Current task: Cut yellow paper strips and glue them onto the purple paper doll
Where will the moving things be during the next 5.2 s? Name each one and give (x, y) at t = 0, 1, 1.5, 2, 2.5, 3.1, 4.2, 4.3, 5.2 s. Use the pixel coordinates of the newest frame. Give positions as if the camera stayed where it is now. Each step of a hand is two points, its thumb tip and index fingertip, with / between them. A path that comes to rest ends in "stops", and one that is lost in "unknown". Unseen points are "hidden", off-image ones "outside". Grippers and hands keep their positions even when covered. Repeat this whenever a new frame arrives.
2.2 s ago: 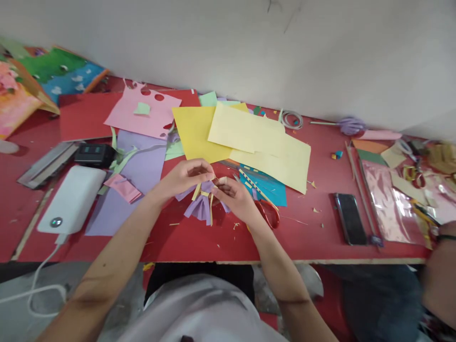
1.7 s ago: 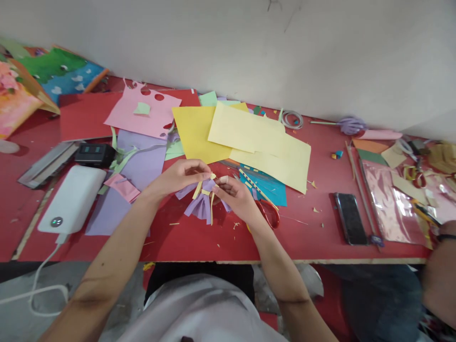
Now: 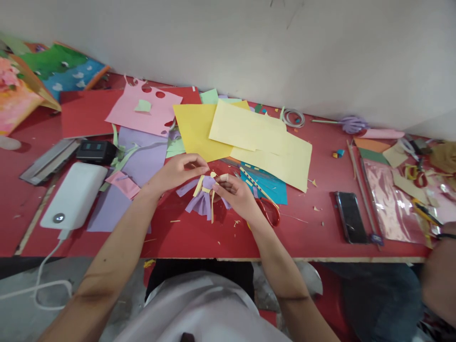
purple paper doll: (204, 195) (197, 213) (189, 215) stops
small white glue bottle: hidden (216, 187) (211, 186) (216, 177) (183, 161) (176, 170) (182, 162) stops
pale yellow paper sheet: (247, 127) (247, 127) (247, 127) (247, 127) (247, 127) (246, 129) (238, 182) (238, 188) (250, 180)
scissors with red and yellow handles: (264, 201) (264, 201) (264, 201) (264, 201) (264, 201) (264, 201) (264, 201) (263, 203) (254, 215)
left hand: (211, 169)/(208, 171) (198, 152)/(200, 155) (196, 155)/(189, 157) (194, 157)/(187, 156) (177, 150)/(172, 147) (196, 182)/(193, 182) (242, 213)/(244, 202) unknown
right hand: (212, 187)/(214, 186) (203, 202)/(202, 200) (207, 192)/(204, 191) (214, 182)/(213, 174) (180, 163)/(180, 153) (250, 151)/(252, 140) (260, 213)/(250, 200) (253, 222)/(243, 209) (265, 217)/(261, 205)

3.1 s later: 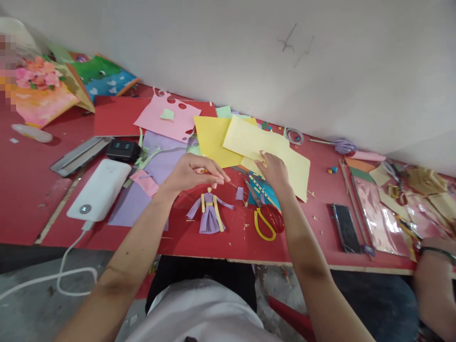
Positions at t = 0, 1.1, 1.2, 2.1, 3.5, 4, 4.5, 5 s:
pale yellow paper sheet: (255, 142) (254, 186) (254, 190) (270, 182) (276, 217) (270, 221) (275, 236) (279, 230)
scissors with red and yellow handles: (261, 209) (261, 209) (261, 210) (262, 220) (331, 279) (331, 281) (323, 276) (319, 275)
left hand: (225, 182)/(220, 182) (258, 214)/(258, 205) unknown
right hand: (257, 161)/(260, 152) (271, 216)/(262, 203) (265, 223)/(256, 211) (271, 222)/(267, 211) (302, 249)/(301, 241) (302, 250)/(304, 242) (298, 248)/(304, 240) (291, 247)/(299, 241)

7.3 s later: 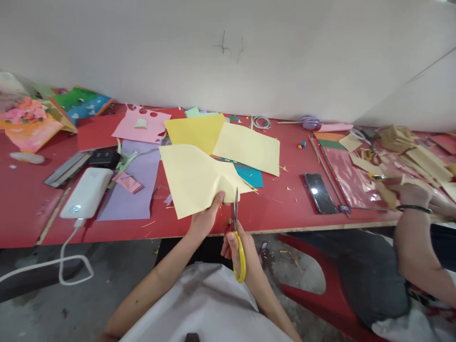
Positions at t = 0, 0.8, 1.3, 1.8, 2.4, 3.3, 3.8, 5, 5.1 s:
pale yellow paper sheet: hidden (202, 178) (211, 169) (222, 159) (225, 160) (236, 165) (237, 173) stops
scissors with red and yellow handles: (237, 228) (237, 229) (246, 238) (249, 235) (245, 225) (242, 210) (233, 209) stops
right hand: (226, 231)/(224, 234) (227, 229)/(224, 232) (245, 252)/(234, 241) (244, 243)/(237, 239) (237, 233)/(236, 232) (235, 212)/(234, 218) (221, 210)/(226, 216) stops

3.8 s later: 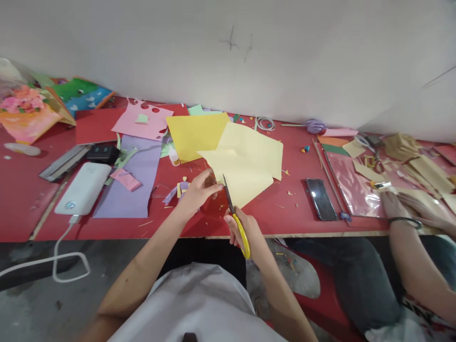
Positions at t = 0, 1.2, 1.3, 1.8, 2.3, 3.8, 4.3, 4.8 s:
pale yellow paper sheet: (239, 176) (236, 174) (237, 173) (233, 176) hidden hidden (211, 171) (206, 169)
scissors with red and yellow handles: (233, 212) (231, 212) (231, 212) (233, 213) (238, 228) (230, 219) (228, 216) (227, 216)
left hand: (225, 184)/(224, 177) (221, 178)/(222, 179) (221, 179)/(222, 179) (218, 168)/(217, 184) unknown
right hand: (221, 213)/(225, 218) (221, 212)/(222, 218) (221, 211)/(222, 218) (220, 216)/(225, 221) (228, 233)/(228, 234) (221, 220)/(217, 225) (218, 216)/(215, 219) (216, 218)/(216, 221)

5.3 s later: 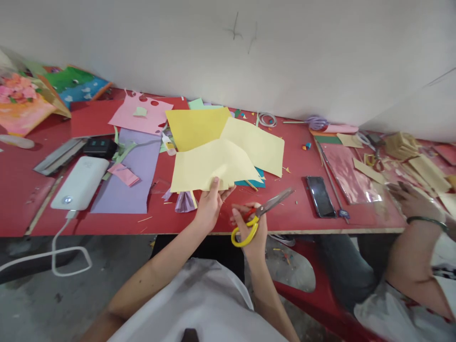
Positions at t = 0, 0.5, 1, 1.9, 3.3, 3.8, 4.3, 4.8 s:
pale yellow paper sheet: (214, 165) (220, 168) (234, 135) (239, 143) stops
scissors with red and yellow handles: (258, 214) (261, 196) (266, 201) (242, 208) (246, 216) (242, 212) stops
small pale yellow paper piece: hidden hidden (237, 193) (214, 212) (217, 224) (211, 218) (210, 215) (211, 223)
left hand: (219, 176)/(224, 172) (222, 178)/(227, 174) (231, 141)/(235, 147) (214, 212)/(215, 213) (216, 226)/(217, 227) (208, 226)/(212, 227) (206, 223)/(208, 226) (210, 228)/(209, 228)
right hand: (235, 209)/(246, 207) (237, 190)/(249, 189) (240, 195)/(252, 193) (218, 210)/(229, 202) (219, 222)/(230, 209) (215, 219)/(225, 206) (212, 221)/(220, 206) (211, 223)/(222, 207)

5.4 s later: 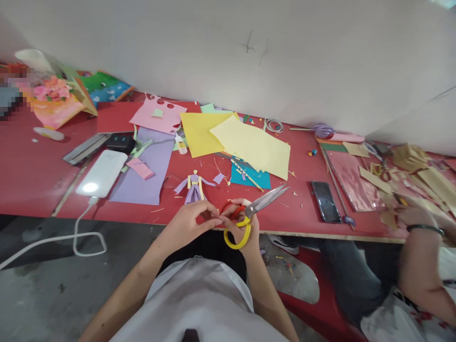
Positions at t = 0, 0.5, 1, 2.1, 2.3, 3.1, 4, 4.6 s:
scissors with red and yellow handles: (249, 212) (240, 206) (243, 206) (247, 205) (248, 209) (245, 219) (249, 215) (245, 219)

